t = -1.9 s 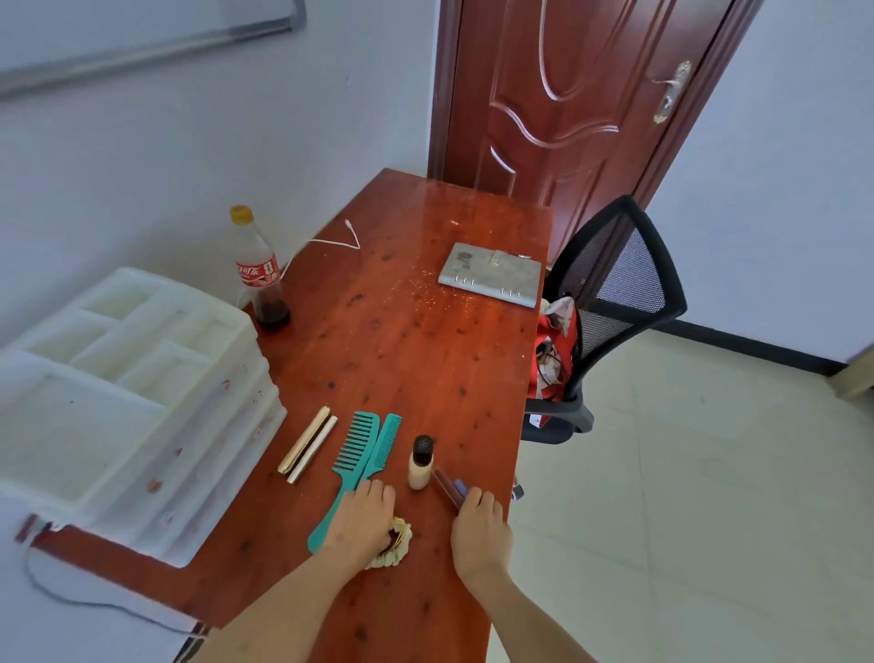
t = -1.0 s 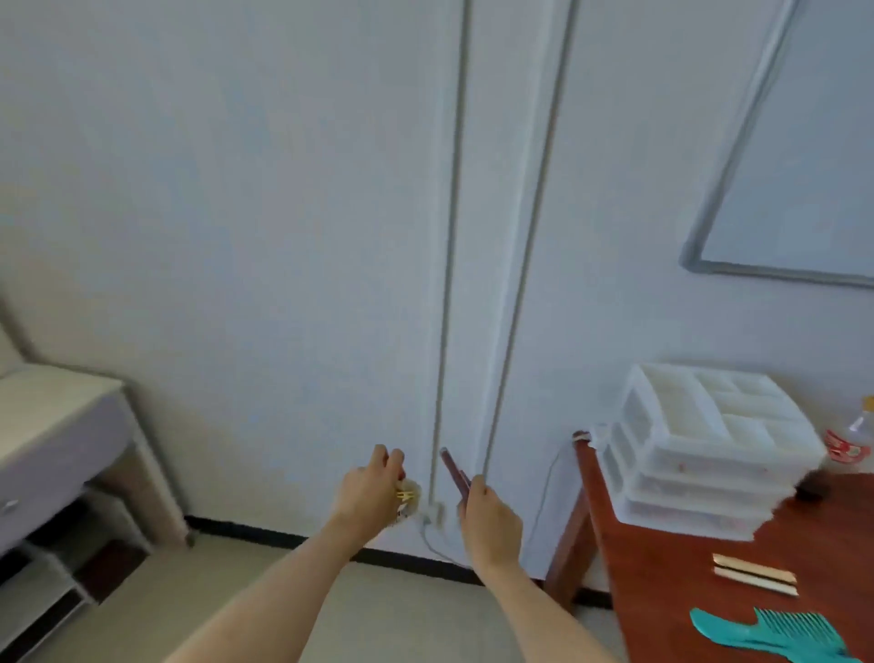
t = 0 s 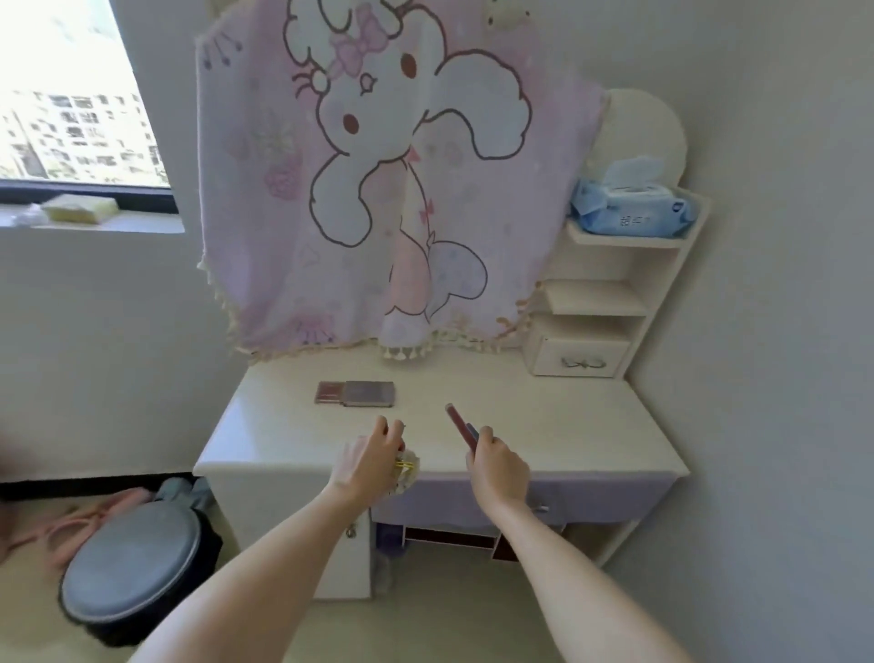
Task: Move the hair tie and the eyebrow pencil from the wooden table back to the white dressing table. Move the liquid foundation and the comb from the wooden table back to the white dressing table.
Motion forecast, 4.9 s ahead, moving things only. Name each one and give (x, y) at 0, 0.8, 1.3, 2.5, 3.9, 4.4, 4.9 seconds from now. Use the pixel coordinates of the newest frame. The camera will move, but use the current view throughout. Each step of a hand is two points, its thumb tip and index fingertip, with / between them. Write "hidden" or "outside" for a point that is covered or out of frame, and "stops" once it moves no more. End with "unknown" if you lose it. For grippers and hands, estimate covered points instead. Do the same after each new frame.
cream and yellow hair tie bundle: (404, 470) (417, 401) (422, 406) (416, 400) stops
brown and blue eyebrow pencils: (464, 429) (440, 387) (445, 390) (432, 398) stops
left hand: (393, 460)/(393, 437) (400, 416)/(407, 397) (414, 417)/(418, 396) (423, 387)/(418, 383) unknown
right hand: (469, 445)/(480, 438) (446, 397)/(450, 394) (440, 412)/(451, 397) (458, 400)/(460, 395) unknown

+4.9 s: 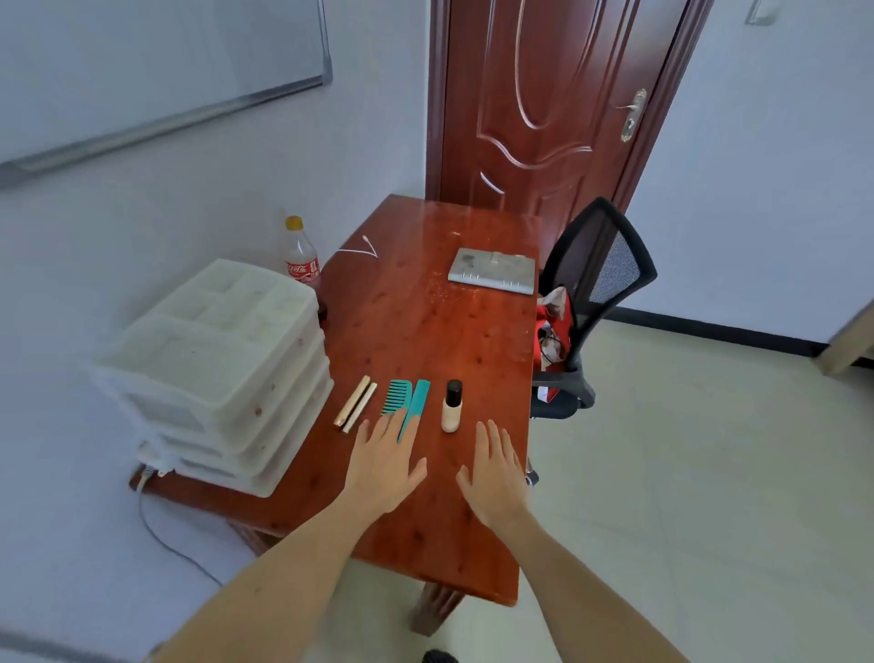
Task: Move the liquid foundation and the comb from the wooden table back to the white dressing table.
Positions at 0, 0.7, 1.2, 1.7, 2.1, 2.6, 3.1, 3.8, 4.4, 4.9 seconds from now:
teal combs: (403, 405) (408, 397) (419, 407) (410, 415) (335, 505) hidden hidden hidden hidden hidden
foundation bottle with black cap: (452, 406) (449, 405) (449, 409) (457, 419) (397, 466) hidden hidden hidden hidden hidden
left hand: (424, 456)/(411, 414) (406, 418)/(393, 391) (401, 425)/(396, 410) (407, 431)/(390, 416) (349, 510)/(313, 527) unknown
right hand: (459, 455)/(482, 417) (437, 419)/(447, 401) (435, 422)/(448, 404) (444, 443)/(450, 424) (384, 488)/(392, 488) unknown

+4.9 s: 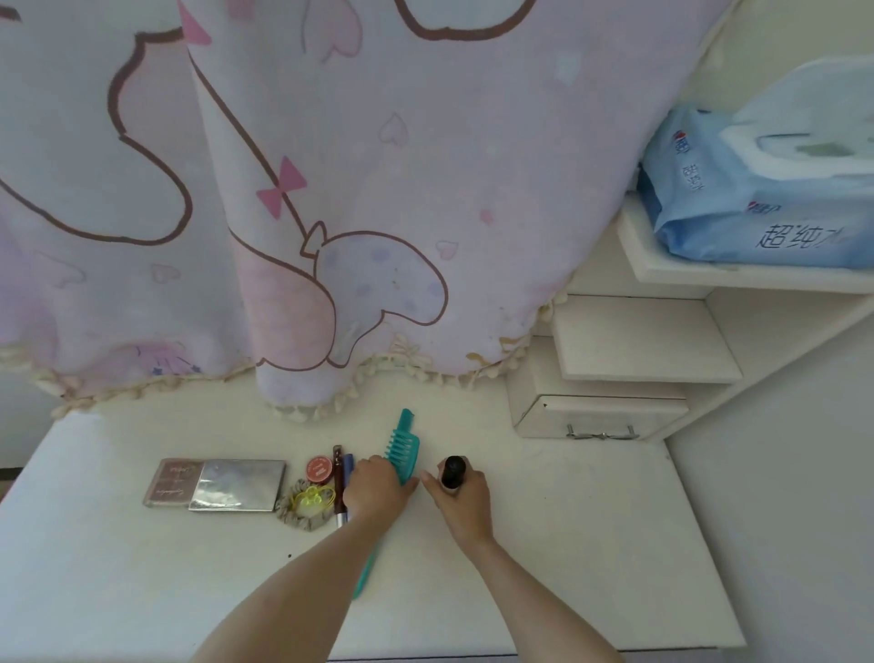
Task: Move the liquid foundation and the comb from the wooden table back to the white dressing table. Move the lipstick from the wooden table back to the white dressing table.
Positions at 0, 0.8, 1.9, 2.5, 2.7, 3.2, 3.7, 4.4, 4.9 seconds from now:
teal combs: (399, 462) (390, 471) (376, 503) stops
foundation bottle with black cap: (452, 476) (446, 478) (408, 487) stops
left hand: (416, 473)/(379, 469) (390, 490)/(403, 452) (425, 454)/(428, 411) outside unknown
right hand: (419, 473)/(437, 479) (420, 503)/(437, 472) (487, 530)/(507, 499) unknown

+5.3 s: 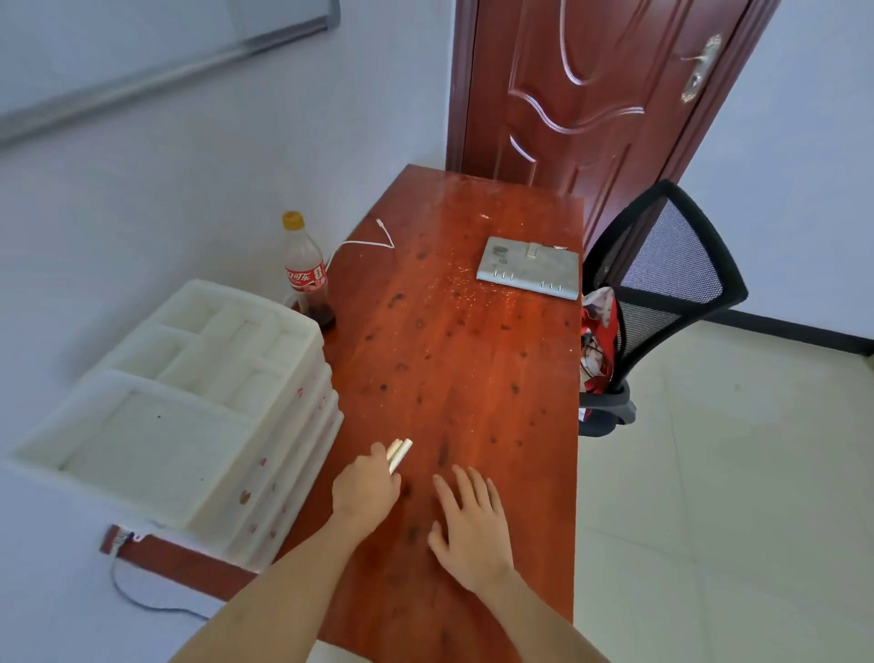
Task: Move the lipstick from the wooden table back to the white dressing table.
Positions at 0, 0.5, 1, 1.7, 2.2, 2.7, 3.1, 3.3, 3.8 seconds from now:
gold and white lipstick tubes: (397, 455) outside hidden hidden hidden hidden hidden hidden hidden
left hand: (395, 466)/(382, 454) outside unknown
right hand: (437, 531)/(438, 493) outside/(292, 615) unknown

